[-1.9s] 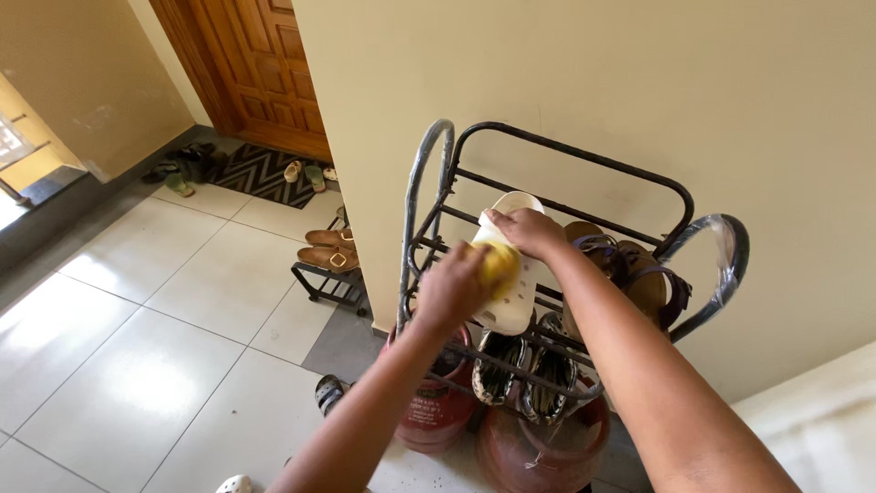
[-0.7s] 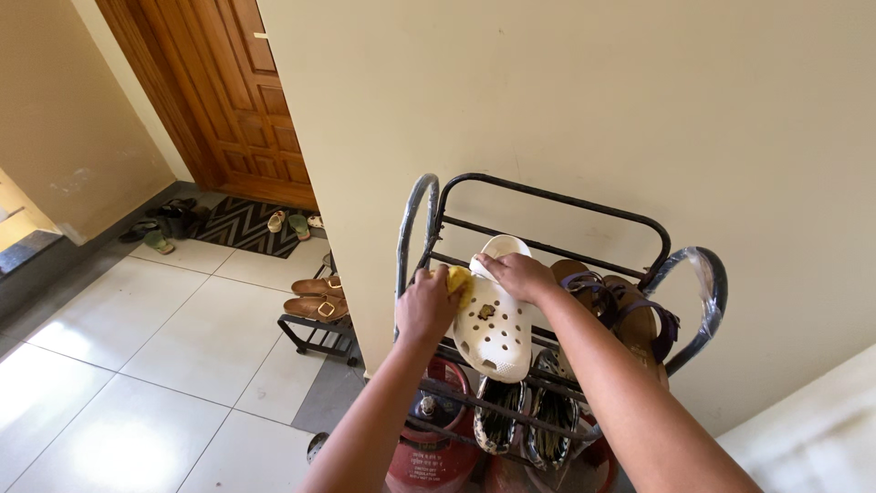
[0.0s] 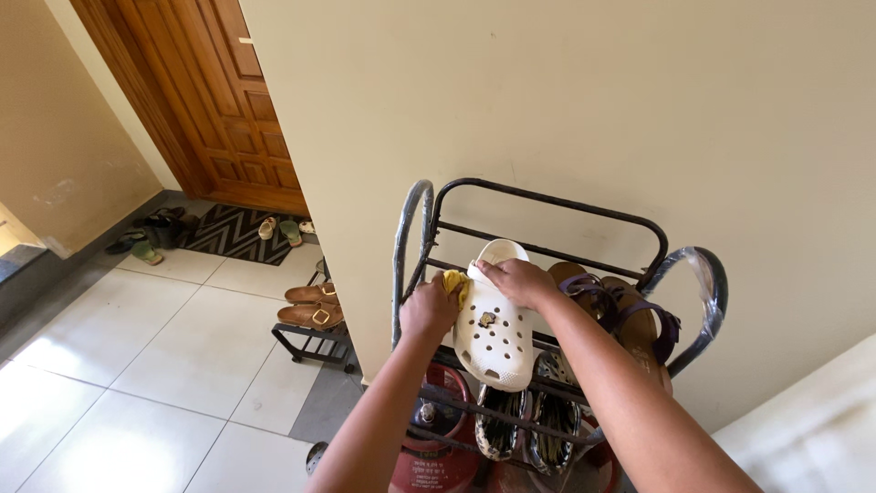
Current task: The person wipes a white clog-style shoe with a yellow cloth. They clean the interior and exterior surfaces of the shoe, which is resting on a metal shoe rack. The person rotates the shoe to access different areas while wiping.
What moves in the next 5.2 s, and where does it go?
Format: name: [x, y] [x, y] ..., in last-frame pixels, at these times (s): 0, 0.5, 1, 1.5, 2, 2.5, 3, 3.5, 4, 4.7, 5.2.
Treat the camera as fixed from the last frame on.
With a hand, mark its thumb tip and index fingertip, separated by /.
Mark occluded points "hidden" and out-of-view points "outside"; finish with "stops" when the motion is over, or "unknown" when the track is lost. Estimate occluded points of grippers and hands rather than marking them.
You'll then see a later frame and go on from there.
white clog shoe: [495, 316] [496, 317] [499, 323] [489, 303] [491, 312] [478, 310] [476, 306] [475, 312] [489, 276] [523, 299] [505, 296]
yellow cloth: [454, 285] [458, 285] [482, 291] [449, 290] [475, 285] [442, 303] [418, 296] [409, 306] [436, 290] [455, 284] [463, 254]
left hand: [455, 292]/[441, 278] [459, 285]/[441, 275] [484, 294]/[454, 286] [450, 286]/[424, 274] [482, 301]/[467, 279] [448, 297]/[425, 283] [423, 294]/[399, 282] [410, 303]/[383, 294] [439, 285]/[414, 274] [451, 287]/[432, 264] [464, 252]/[435, 235]
right hand: [479, 264]/[503, 294] [479, 263]/[502, 292] [483, 269]/[491, 288] [478, 251]/[495, 281] [480, 272]/[475, 288] [471, 258]/[474, 289] [469, 259]/[473, 281] [471, 263]/[479, 294] [494, 230]/[506, 267] [484, 293]/[496, 303] [493, 269]/[496, 270]

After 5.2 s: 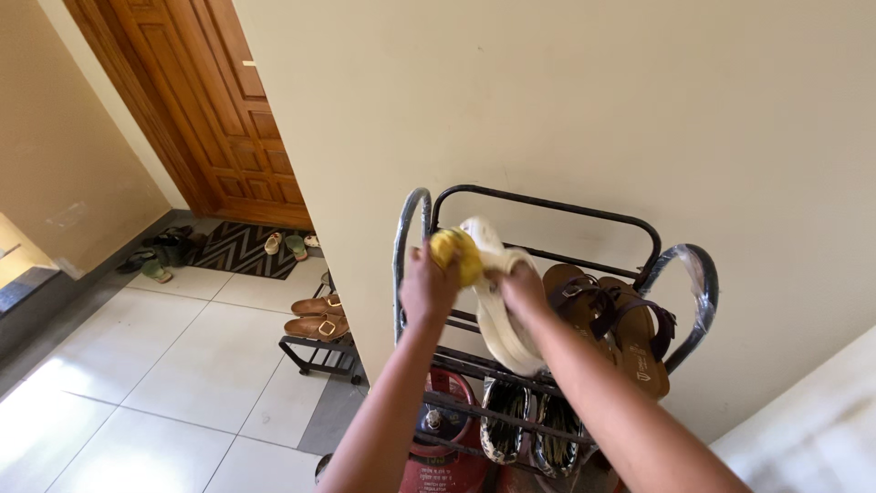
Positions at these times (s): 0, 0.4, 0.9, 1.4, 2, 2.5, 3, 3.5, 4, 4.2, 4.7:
white clog shoe: [498, 294] [498, 304] [499, 307] [498, 302] [490, 307] [485, 298] [484, 287] [478, 290] [481, 307] [478, 307] [475, 303]
yellow cloth: [456, 255] [452, 266] [466, 248] [458, 240] [454, 283] [472, 337] [464, 305] [469, 322] [500, 321] [501, 334] [502, 327]
left hand: [456, 253]/[428, 238] [452, 261]/[428, 251] [461, 252]/[446, 232] [464, 251]/[448, 236] [461, 285]/[443, 275] [480, 338]/[465, 328] [441, 291]/[447, 295] [471, 272]/[470, 258] [484, 289]/[468, 267] [472, 283]/[462, 267] [462, 280]/[455, 264]
right hand: [486, 269]/[490, 270] [480, 287]/[474, 291] [472, 287]/[469, 294] [474, 288]/[468, 295] [474, 288]/[466, 285] [472, 282]/[464, 286] [459, 354]/[465, 271] [488, 366]/[455, 350] [510, 359]/[504, 314] [521, 355]/[524, 335] [514, 340]/[526, 335]

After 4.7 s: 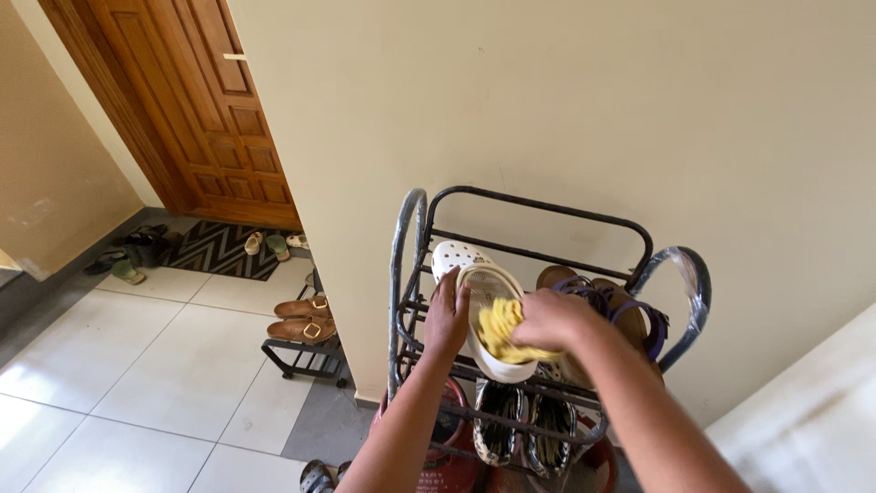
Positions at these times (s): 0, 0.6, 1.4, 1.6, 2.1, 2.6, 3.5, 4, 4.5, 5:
white clog shoe: [483, 305] [483, 301] [483, 299] [484, 305] [477, 312] [474, 312] [464, 298] [468, 298] [477, 307] [477, 307]
yellow cloth: [505, 329] [495, 326] [504, 315] [527, 251] [482, 273] [494, 262] [516, 295] [511, 314] [503, 275] [513, 277]
left hand: [465, 282]/[456, 266] [465, 284]/[459, 269] [476, 306]/[464, 271] [482, 312]/[469, 277] [488, 315]/[462, 283] [495, 318]/[445, 274] [468, 309]/[468, 282] [477, 316]/[472, 273] [480, 315]/[476, 279] [480, 319]/[477, 285]
right hand: [518, 343]/[529, 337] [476, 348]/[482, 304] [517, 318]/[505, 306] [527, 250]/[528, 226] [497, 298]/[466, 257] [486, 292]/[476, 274] [506, 309]/[509, 295] [510, 331]/[508, 322] [527, 287]/[503, 256] [519, 288]/[513, 257]

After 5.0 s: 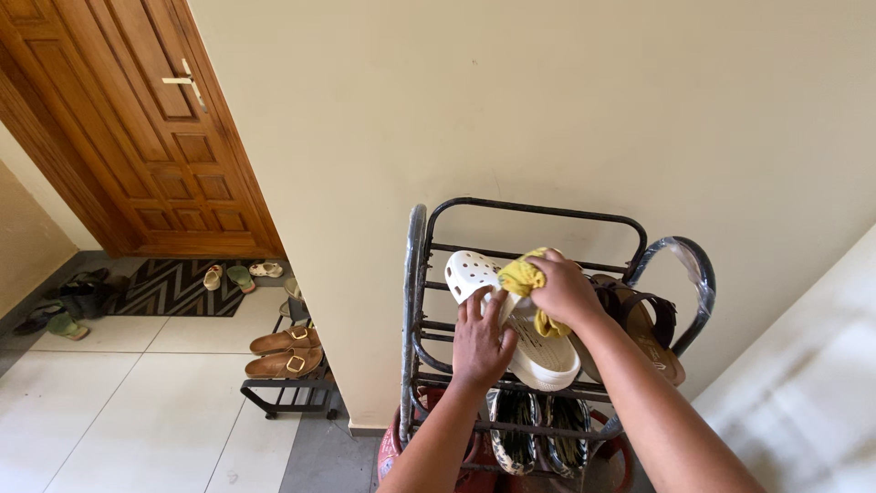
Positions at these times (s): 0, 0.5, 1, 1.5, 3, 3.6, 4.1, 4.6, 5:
white clog shoe: [513, 318] [514, 313] [509, 312] [510, 306] [497, 300] stops
yellow cloth: [528, 281] [533, 280] [529, 300] [527, 323] [516, 306] [514, 301] [509, 300] [511, 305] [506, 294]
left hand: [507, 328]/[496, 293] [501, 322]/[487, 301] [503, 316]/[475, 283] [501, 311]/[479, 278] [494, 305]/[475, 275] stops
right hand: [537, 291]/[525, 261] [561, 279]/[556, 262] [544, 318]/[534, 276] [543, 338]/[527, 296] [533, 326]/[538, 311] [522, 337]/[496, 299] [525, 322]/[507, 320] [542, 337]/[510, 328] [520, 322]/[499, 311]

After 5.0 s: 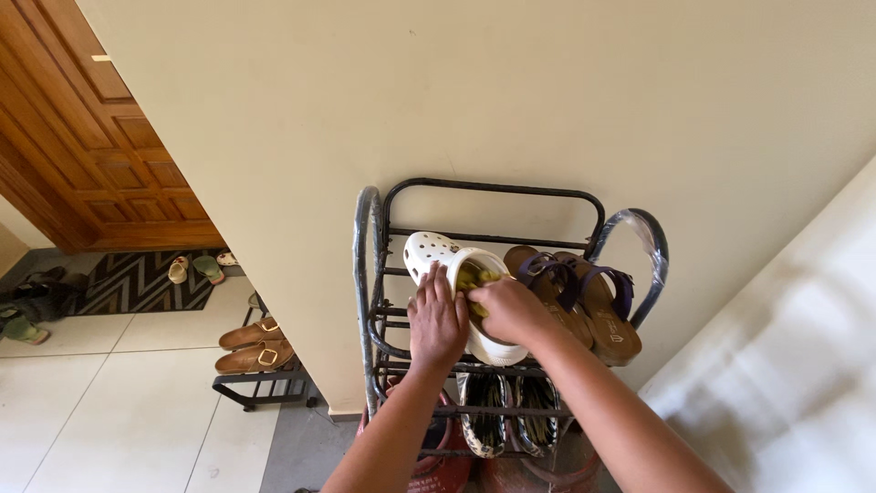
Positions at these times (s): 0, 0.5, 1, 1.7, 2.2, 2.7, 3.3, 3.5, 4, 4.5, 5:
white clog shoe: [465, 290] [464, 291] [464, 291] [466, 293] [473, 299] [455, 286] [446, 280] [448, 272] [459, 275] [461, 280] [444, 278]
yellow cloth: [476, 285] [484, 270] [478, 268] [477, 286] [559, 297] [502, 279] [490, 281] [489, 334] [491, 347] [476, 361] [477, 345]
left hand: [458, 293]/[438, 267] [461, 292]/[441, 268] [459, 293]/[439, 267] [457, 290]/[436, 265] [453, 308]/[435, 291] [431, 288]/[430, 275] [420, 289]/[414, 279] [425, 286]/[416, 277] [436, 296]/[431, 289] [436, 302]/[430, 287] [437, 310]/[421, 286]
right hand: [492, 314]/[470, 303] [485, 300]/[468, 293] [482, 292]/[469, 295] [486, 321]/[470, 308] [596, 305]/[583, 294] [502, 315]/[508, 269] [492, 317]/[504, 257] [487, 383]/[482, 316] [489, 395]/[490, 335] [483, 401]/[472, 360] [468, 398]/[462, 360]

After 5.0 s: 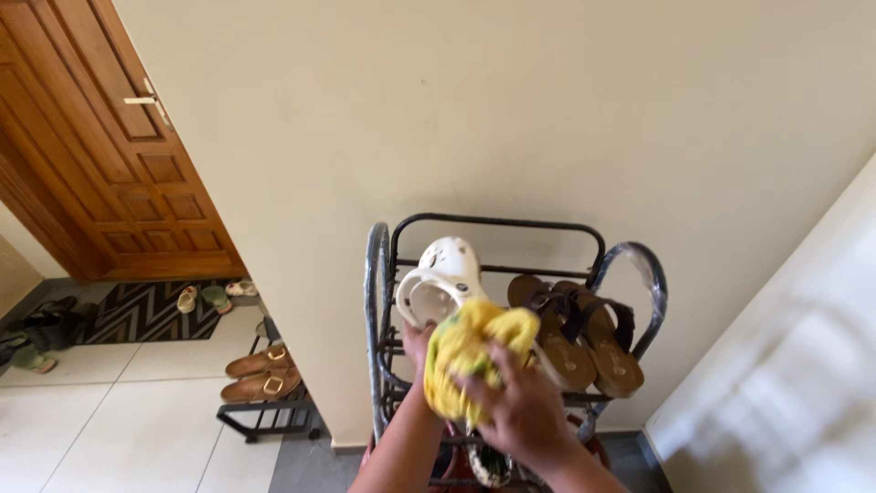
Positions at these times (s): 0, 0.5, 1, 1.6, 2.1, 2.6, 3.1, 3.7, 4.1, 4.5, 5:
white clog shoe: [443, 296] [456, 306] [479, 337] [495, 341] [493, 350] [495, 358] [488, 353] [482, 344] [486, 344] [458, 336] [451, 332]
yellow cloth: [474, 356] [500, 379] [548, 252] [538, 242] [513, 245] [501, 261] [502, 250] [544, 240] [551, 227] [530, 261] [499, 280]
left hand: [437, 325]/[422, 303] [440, 328]/[422, 312] [449, 325]/[449, 313] [450, 336]/[467, 300] [460, 344]/[484, 315] [483, 348]/[502, 320] [477, 368]/[491, 325] [441, 346]/[459, 315] [431, 347]/[459, 316] [407, 353]/[417, 309] [417, 335]/[410, 303]
right hand: [464, 406]/[459, 369] [489, 426]/[484, 406] [543, 276]/[562, 241] [529, 268]/[543, 224] [521, 273]/[524, 229] [498, 292]/[489, 251] [494, 277]/[501, 240] [545, 234]/[560, 224] [547, 224]/[563, 197] [533, 265]/[531, 254] [501, 304]/[508, 273]

